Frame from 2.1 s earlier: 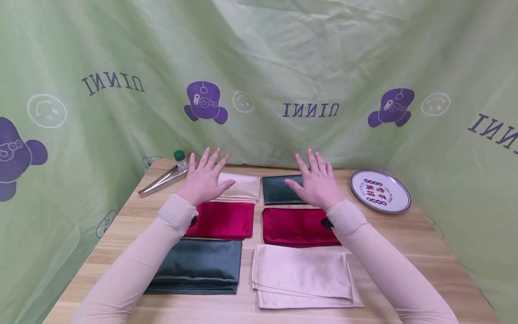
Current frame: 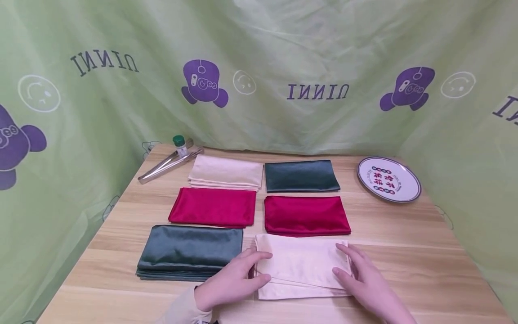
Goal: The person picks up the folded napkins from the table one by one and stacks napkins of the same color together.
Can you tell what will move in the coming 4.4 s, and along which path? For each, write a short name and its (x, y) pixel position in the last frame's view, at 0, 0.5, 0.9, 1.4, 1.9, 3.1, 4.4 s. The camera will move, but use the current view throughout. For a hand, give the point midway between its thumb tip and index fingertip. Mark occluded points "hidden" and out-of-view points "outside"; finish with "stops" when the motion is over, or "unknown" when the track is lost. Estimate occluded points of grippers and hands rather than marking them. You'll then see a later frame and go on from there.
pale pink satin napkin: (303, 266) (307, 270) (305, 269) (288, 243) (258, 209) (229, 169) (223, 168)
left hand: (271, 269) (268, 267) (263, 264) (242, 239) (219, 202) (197, 161) (188, 182)
right hand: (335, 258) (341, 259) (341, 256) (327, 233) (296, 200) (261, 163) (268, 194)

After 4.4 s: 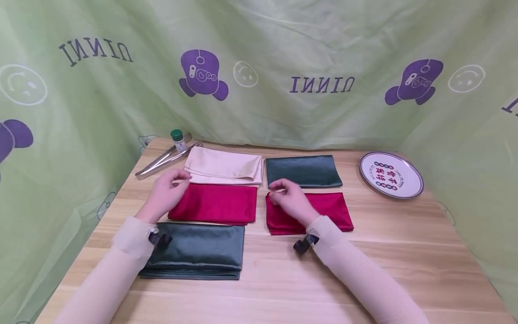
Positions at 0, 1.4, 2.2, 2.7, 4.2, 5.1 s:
dark green satin napkin: (193, 251) (194, 251) (195, 249) (194, 253) (262, 212) (302, 169)
left hand: (187, 179) (160, 242) (155, 241) (153, 242) (223, 207) (271, 167)
right hand: (270, 192) (228, 261) (231, 247) (235, 248) (301, 201) (337, 156)

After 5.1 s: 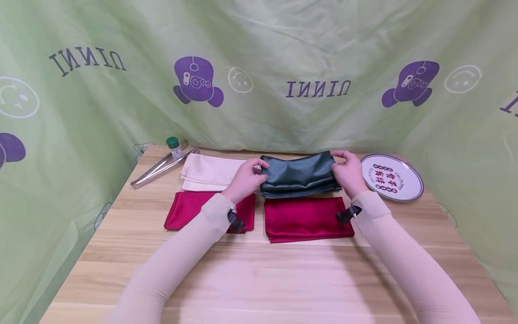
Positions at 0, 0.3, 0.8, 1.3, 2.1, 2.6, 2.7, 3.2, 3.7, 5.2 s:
red satin napkin: (308, 220) (308, 220) (308, 220) (308, 220) (305, 218) (306, 216) (307, 216) (309, 218) (308, 219) (217, 208)
left hand: (268, 172) (271, 169) (270, 172) (265, 200) (279, 220) (282, 211) (282, 211) (283, 208) (279, 211) (182, 203)
right hand: (335, 160) (336, 155) (335, 160) (340, 183) (331, 214) (337, 206) (337, 207) (340, 209) (341, 208) (255, 196)

